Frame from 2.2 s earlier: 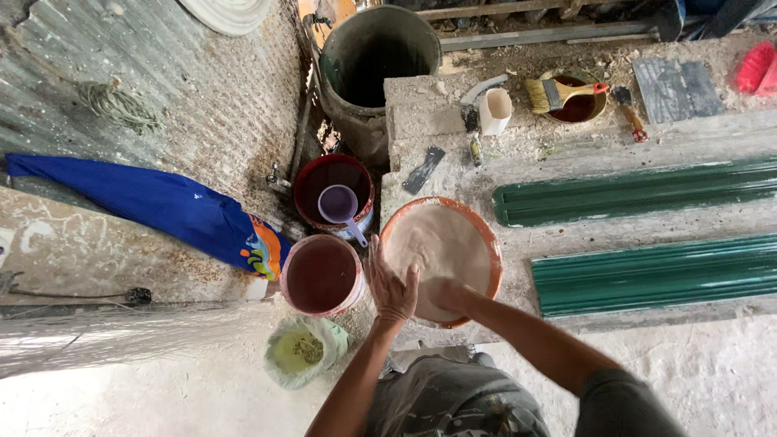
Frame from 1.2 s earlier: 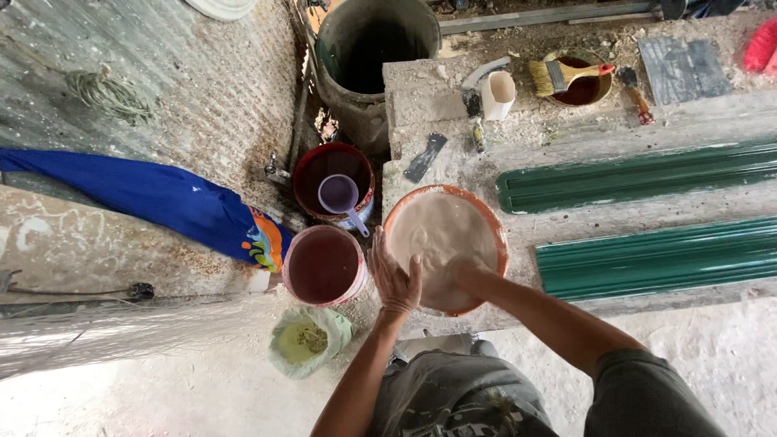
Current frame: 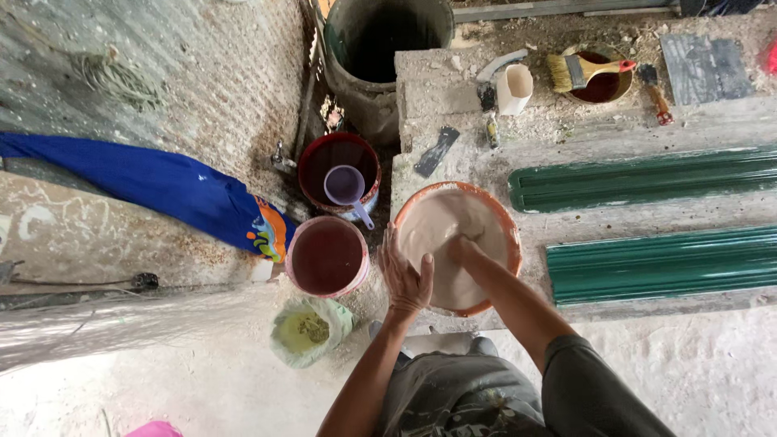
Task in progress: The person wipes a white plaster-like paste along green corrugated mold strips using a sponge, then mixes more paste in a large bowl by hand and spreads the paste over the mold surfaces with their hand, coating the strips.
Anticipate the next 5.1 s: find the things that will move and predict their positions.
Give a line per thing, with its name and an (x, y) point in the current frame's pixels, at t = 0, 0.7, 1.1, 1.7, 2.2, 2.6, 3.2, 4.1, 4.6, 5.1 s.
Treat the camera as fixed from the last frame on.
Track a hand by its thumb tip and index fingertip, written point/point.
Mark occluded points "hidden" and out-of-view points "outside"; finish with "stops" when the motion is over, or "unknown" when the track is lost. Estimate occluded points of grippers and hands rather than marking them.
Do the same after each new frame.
white plastic scoop cup: (515, 89) (515, 89) (515, 89) (515, 89) (515, 89) (515, 89) (515, 89) (521, 94) (485, 114) (378, 226)
left hand: (428, 254)/(394, 226) (432, 254)/(398, 226) (431, 255)/(400, 227) (441, 262)/(409, 233) (439, 266)/(405, 236) (437, 265)/(405, 237) (430, 226)/(395, 196) (520, 132)/(515, 104) (473, 143)/(462, 139) (384, 253)/(376, 239)
right hand: (422, 250)/(422, 236) (459, 264)/(457, 251) (412, 278)/(409, 265) (441, 255)/(443, 243) (444, 306)/(438, 293) (429, 260)/(430, 248) (449, 280)/(444, 256) (436, 311)/(430, 292) (431, 297)/(424, 282) (433, 222)/(435, 191)

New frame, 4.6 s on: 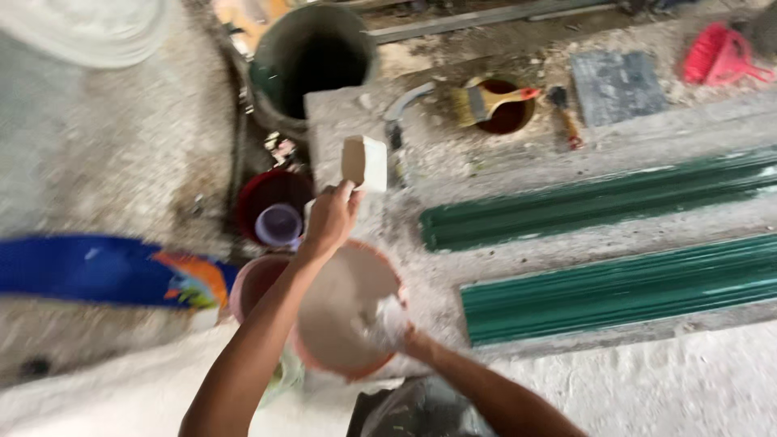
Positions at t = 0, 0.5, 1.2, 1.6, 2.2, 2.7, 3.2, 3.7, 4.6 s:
white plastic scoop cup: (363, 164) (242, 291) (294, 280) (312, 248) (332, 260) (299, 289) (322, 269) (447, 259) (556, 241)
left hand: (362, 190)/(354, 186) (260, 318)/(253, 304) (308, 315)/(301, 308) (307, 326)/(268, 317) (340, 369)/(307, 369) (353, 381)/(322, 381) (384, 378)/(354, 375) (477, 368)/(449, 362) (639, 341)/(600, 339)
right hand: (354, 338)/(349, 322) (340, 267)/(341, 235) (295, 299)/(301, 239) (325, 271)/(299, 243) (332, 281)/(314, 259) (305, 281)/(296, 267) (326, 257)/(316, 249) (448, 251)/(434, 239) (558, 238)/(543, 213)

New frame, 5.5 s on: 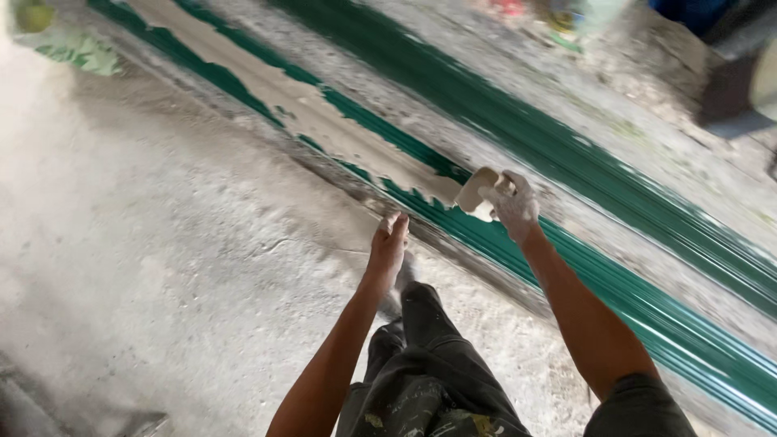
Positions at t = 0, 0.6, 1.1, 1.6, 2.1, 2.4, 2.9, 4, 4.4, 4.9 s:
white plastic scoop cup: (482, 193) (626, 299) (730, 388) outside outside outside (711, 238) outside outside outside
left hand: (403, 218)/(398, 212) (555, 274)/(536, 262) (663, 324)/(630, 308) (717, 336)/(675, 321) (745, 328)/(694, 313) (698, 307)/(659, 296) (610, 261)/(587, 254) (207, 49)/(236, 65) outside/(153, 15) outside/(179, 8)
right hand: (482, 190)/(503, 173) (623, 300)/(643, 278) (730, 393)/(746, 375) outside outside outside (708, 247)/(721, 217) outside outside outside

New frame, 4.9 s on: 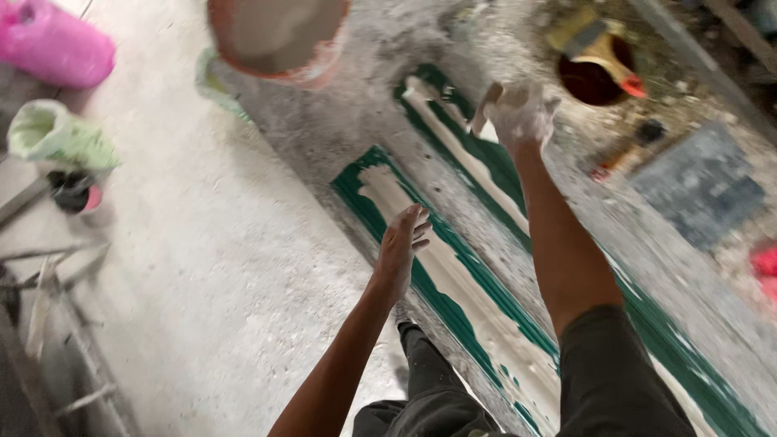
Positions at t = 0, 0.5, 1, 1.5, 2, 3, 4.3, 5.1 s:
white plastic scoop cup: (495, 112) (667, 302) outside outside outside outside (286, 1) (309, 72)
left hand: (412, 212)/(419, 208) (556, 316)/(547, 300) outside outside outside outside (271, 233)/(291, 225) (337, 242)/(354, 241)
right hand: (488, 108)/(521, 92) (665, 306)/(705, 293) outside outside outside outside (276, 8)/outside (366, 225)/(364, 184)

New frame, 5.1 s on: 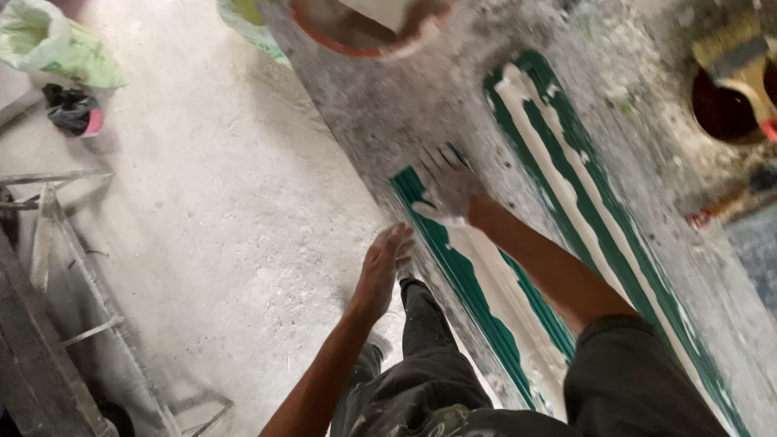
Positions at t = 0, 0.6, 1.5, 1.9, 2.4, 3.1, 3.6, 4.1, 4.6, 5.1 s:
left hand: (394, 232)/(404, 226) (485, 362)/(486, 338) outside outside outside outside outside outside outside outside
right hand: (415, 206)/(419, 159) (496, 329)/(498, 284) outside outside outside outside outside outside outside outside

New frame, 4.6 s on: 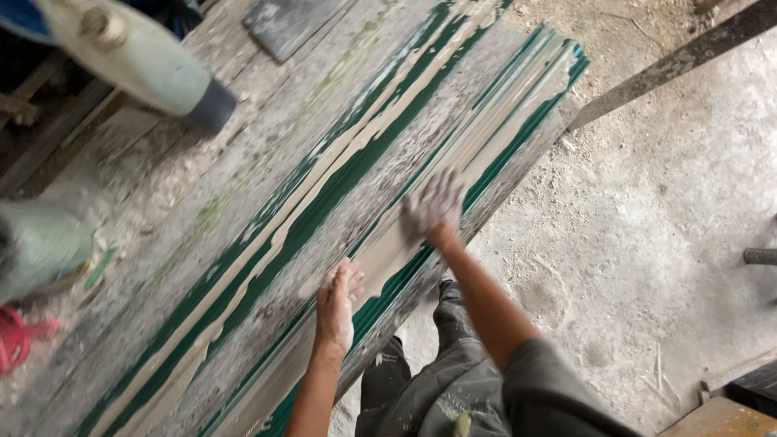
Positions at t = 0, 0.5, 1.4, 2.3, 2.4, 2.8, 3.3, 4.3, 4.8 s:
left hand: (341, 268)/(349, 257) (431, 193)/(431, 194) (324, 378)/(330, 355) outside outside outside outside outside outside
right hand: (406, 194)/(438, 171) (520, 70)/(555, 53) (404, 187)/(434, 166) (278, 347)/(313, 323) (267, 364)/(302, 341) outside outside outside outside

